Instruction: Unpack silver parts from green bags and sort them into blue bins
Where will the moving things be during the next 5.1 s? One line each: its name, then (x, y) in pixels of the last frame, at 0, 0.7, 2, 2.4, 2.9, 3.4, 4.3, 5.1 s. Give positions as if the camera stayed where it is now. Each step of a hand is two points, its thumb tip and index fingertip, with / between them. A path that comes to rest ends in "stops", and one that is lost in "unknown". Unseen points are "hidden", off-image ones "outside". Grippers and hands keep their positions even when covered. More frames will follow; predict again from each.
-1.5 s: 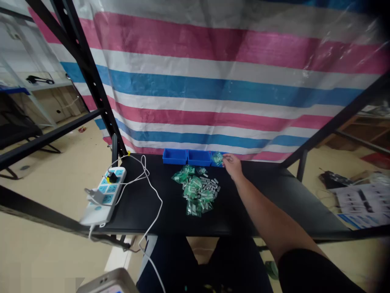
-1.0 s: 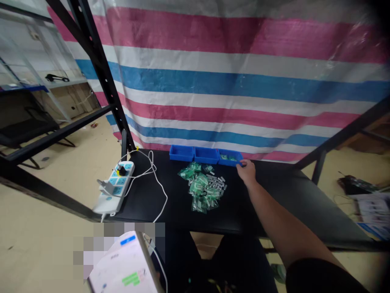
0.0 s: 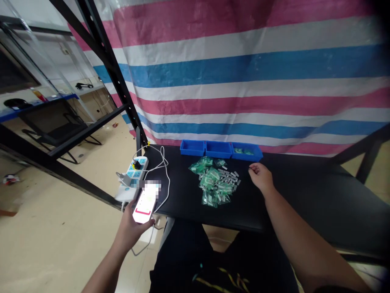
green plastic bag: (225, 188) (225, 188) (245, 153) (247, 150) (247, 150) hidden hidden hidden
green plastic bag: hidden (213, 175) (213, 175) (213, 175) (214, 174) (240, 155) (246, 152) (246, 152)
left hand: (153, 216)/(136, 200) (151, 205)/(137, 194) (188, 247)/(189, 252) (187, 245)/(188, 250) (187, 246)/(188, 251) (187, 247)/(187, 251) (147, 202)/(137, 191) (151, 198)/(141, 188)
right hand: (250, 170)/(249, 167) (240, 179)/(239, 177) (249, 157)/(249, 157) (235, 166)/(236, 164) (222, 174)/(216, 171) (242, 157)/(244, 157) (244, 167)/(246, 167) (222, 205)/(218, 201)

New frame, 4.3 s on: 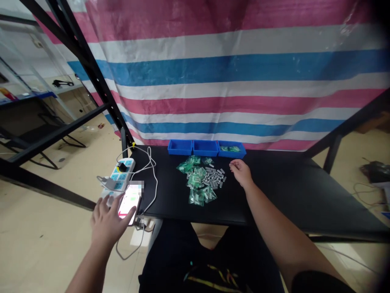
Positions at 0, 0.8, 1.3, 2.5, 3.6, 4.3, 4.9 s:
green plastic bag: (209, 195) (206, 195) (206, 194) (205, 195) (211, 196) (214, 192) (213, 177)
left hand: (131, 206)/(121, 195) (136, 201)/(126, 191) (132, 205)/(123, 193) (122, 215)/(113, 216) unknown
right hand: (228, 164)/(230, 164) (207, 202)/(203, 199) (211, 202)/(204, 201) (211, 201)/(205, 200) (212, 199)/(205, 189) (216, 195)/(214, 189) (221, 180)/(220, 174)

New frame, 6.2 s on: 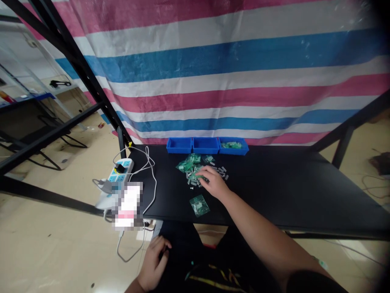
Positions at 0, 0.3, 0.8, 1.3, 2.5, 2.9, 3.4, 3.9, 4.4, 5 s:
green plastic bag: (195, 177) (199, 174) (219, 160) (232, 144) (232, 144) hidden hidden hidden hidden hidden
green plastic bag: hidden hidden (203, 172) (203, 172) (215, 159) (233, 146) (233, 146) (233, 146) (233, 146) hidden
green plastic bag: hidden hidden hidden hidden (203, 170) (203, 170) (203, 170) (203, 171) (213, 160) (232, 145)
left hand: (168, 250)/(171, 251) (167, 250)/(170, 251) (173, 243)/(176, 246) (171, 235)/(173, 238) (165, 240)/(165, 244) (171, 234)/(172, 234) (181, 236)/(185, 235) (205, 224)/(208, 213) (200, 225)/(206, 217) (195, 225)/(206, 217)
right hand: (201, 178)/(195, 176) (205, 175)/(204, 170) (222, 161)/(224, 159) unknown

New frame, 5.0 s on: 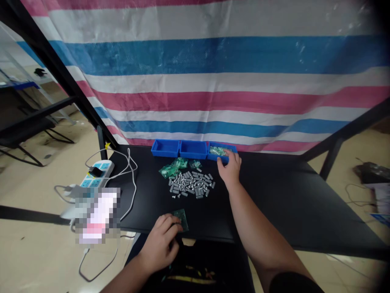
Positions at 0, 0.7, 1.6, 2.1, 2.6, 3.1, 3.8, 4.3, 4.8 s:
green plastic bag: (180, 220) (179, 224) (223, 151) (217, 151) (219, 151) (219, 151) hidden hidden hidden
green plastic bag: (195, 164) (195, 164) (195, 164) (195, 164) (194, 166) (199, 159) (220, 151) stops
left hand: (171, 240)/(183, 232) (171, 231)/(177, 232) (170, 210)/(173, 207) (171, 211)/(174, 211) (171, 213)/(175, 214) stops
right hand: (219, 157)/(223, 151) (205, 173)/(203, 169) (225, 153)/(225, 149) (212, 157)/(212, 155) (196, 169)/(191, 164) (200, 157)/(200, 156) (225, 150)/(230, 146) (202, 160)/(200, 152) (180, 164)/(175, 162)

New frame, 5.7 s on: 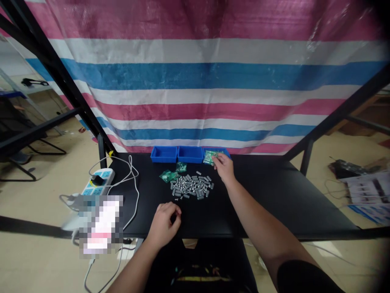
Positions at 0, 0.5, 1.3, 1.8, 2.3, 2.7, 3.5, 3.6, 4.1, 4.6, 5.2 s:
green plastic bag: (181, 167) (181, 167) (181, 168) (184, 165) (201, 159) (212, 155) (215, 156) (215, 156) hidden hidden hidden
green plastic bag: (172, 176) (172, 176) (172, 176) (172, 176) (172, 176) (172, 176) (170, 177) (169, 177) (209, 151) (211, 155) (213, 156)
right hand: (212, 156)/(214, 156) (213, 159)/(212, 156) (189, 173)/(183, 170) (186, 163)/(184, 163) unknown

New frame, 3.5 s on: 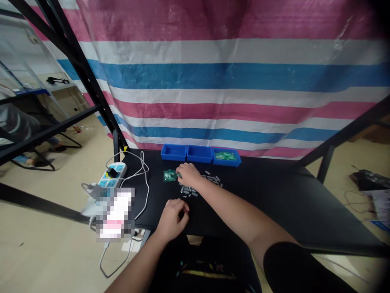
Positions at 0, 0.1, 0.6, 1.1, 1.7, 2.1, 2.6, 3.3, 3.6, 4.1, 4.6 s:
green plastic bag: (179, 174) (179, 174) (219, 151) (220, 155) (224, 156) (224, 156) hidden hidden hidden hidden hidden
green plastic bag: (169, 176) (169, 176) (169, 176) (169, 176) (169, 176) (163, 177) (212, 154) (229, 154) (222, 155) (221, 155) (226, 155)
right hand: (178, 177)/(177, 175) (179, 174)/(177, 173) (217, 148)/(217, 149) (219, 156)/(217, 155) (189, 168)/(186, 164) (169, 180)/(166, 178) (213, 152)/(212, 152) (230, 157)/(228, 153) (219, 158)/(222, 150) (217, 161)/(222, 150) (218, 170)/(219, 161)

